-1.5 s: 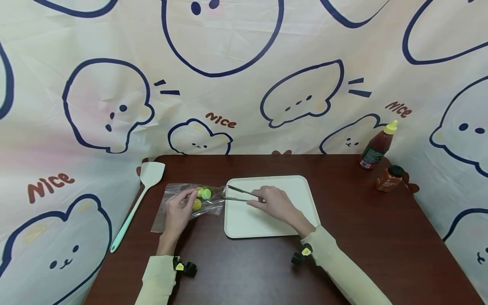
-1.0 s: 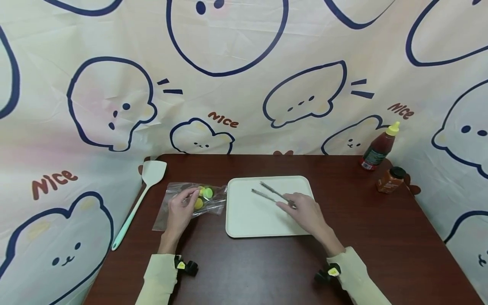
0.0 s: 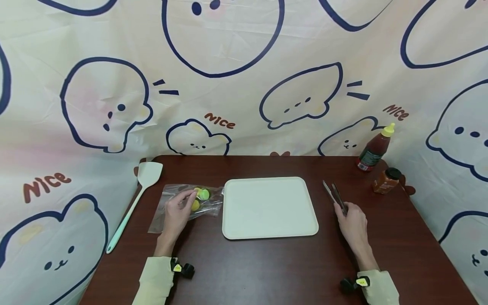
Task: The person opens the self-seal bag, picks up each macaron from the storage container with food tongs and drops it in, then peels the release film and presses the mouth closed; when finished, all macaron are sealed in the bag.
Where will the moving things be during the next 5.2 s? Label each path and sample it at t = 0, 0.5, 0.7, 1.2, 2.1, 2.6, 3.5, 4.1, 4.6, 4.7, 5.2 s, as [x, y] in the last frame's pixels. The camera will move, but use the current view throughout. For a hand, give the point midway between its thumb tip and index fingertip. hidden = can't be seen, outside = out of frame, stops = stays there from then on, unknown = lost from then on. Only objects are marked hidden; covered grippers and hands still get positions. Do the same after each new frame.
left hand: [192, 193] [192, 193] [192, 193] [191, 192] [191, 193] [190, 192] [188, 191] [189, 196] [202, 182] [207, 186] [212, 195]
right hand: [335, 203] [336, 205] [336, 204] [319, 196] [210, 221] [203, 218] [199, 206] [201, 219] [201, 231] stops

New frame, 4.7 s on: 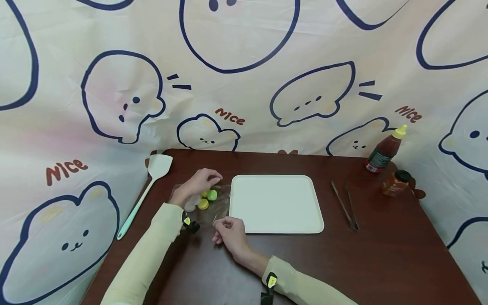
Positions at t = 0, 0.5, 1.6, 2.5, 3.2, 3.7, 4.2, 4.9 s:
clear self-seal bag of macarons: [202, 203] [205, 203] [217, 229] [268, 229] [271, 227] stops
left hand: [215, 181] [220, 190] [203, 199] [238, 210] [241, 204] [243, 198] [243, 195] [244, 194]
right hand: [208, 225] [208, 224] [245, 234] [303, 215] [300, 209] [297, 204] [298, 202] [297, 178]

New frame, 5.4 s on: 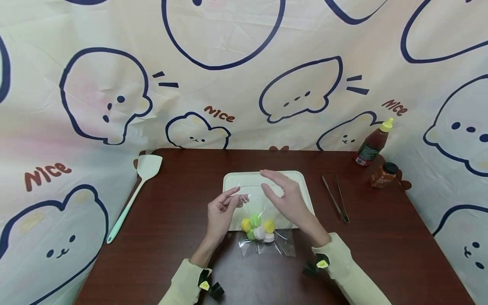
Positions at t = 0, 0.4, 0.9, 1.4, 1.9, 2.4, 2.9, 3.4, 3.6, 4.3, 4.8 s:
thin release film strip: hidden hidden hidden hidden hidden hidden hidden [254, 188] [256, 189] [268, 185] [280, 183]
left hand: [234, 193] [235, 193] [236, 194] [238, 195] [240, 196] [240, 197] [240, 194] [241, 196] stops
right hand: [256, 180] [236, 192] [234, 190] [238, 189] [240, 188] [244, 184] [247, 183] [252, 185] [255, 184] [269, 180] [285, 177]

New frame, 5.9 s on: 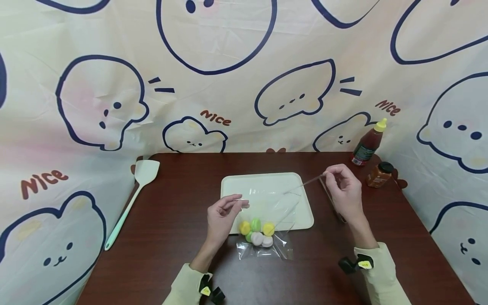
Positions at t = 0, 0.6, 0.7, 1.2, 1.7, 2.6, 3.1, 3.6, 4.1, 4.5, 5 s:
thin release film strip: [304, 184] [333, 183] [340, 182] [386, 193] [361, 189] hidden hidden hidden hidden hidden hidden
left hand: [237, 200] [237, 200] [236, 199] [236, 200] [236, 200] [236, 200] [236, 199] [234, 198] [235, 201] [234, 197] [233, 191]
right hand: [322, 173] [361, 170] [370, 169] [392, 168] [364, 176] [297, 200] [275, 199] [278, 200] [288, 205] [288, 202] [286, 198]

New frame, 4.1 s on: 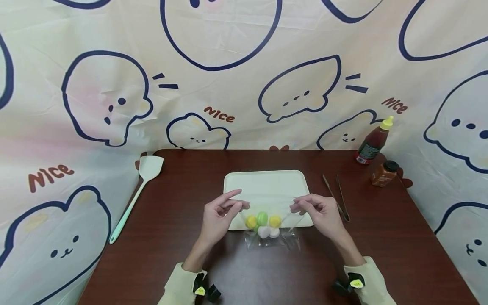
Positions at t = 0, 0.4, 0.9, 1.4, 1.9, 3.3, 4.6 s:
right hand: [291, 203] [291, 200] [289, 195] [290, 197] [291, 197] [286, 198] [244, 198]

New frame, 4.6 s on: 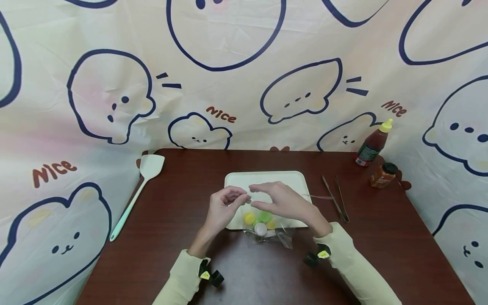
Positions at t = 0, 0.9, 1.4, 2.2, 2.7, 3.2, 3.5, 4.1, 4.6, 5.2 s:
clear self-seal bag of macarons: [265, 220] [265, 220] [265, 221] [265, 219] [265, 219] [264, 219] [264, 219] [262, 218] [261, 217] [254, 218]
thin release film strip: [319, 197] [309, 188] [310, 184] [320, 189] [324, 195] hidden hidden hidden hidden hidden
left hand: [242, 196] [243, 197] [243, 198] [243, 195] [242, 195] [240, 194] [238, 193] [236, 192] [233, 192] [223, 196]
right hand: [246, 197] [245, 203] [252, 203] [263, 200] [269, 200] [278, 197] [282, 196] [277, 184] [287, 176] [265, 198]

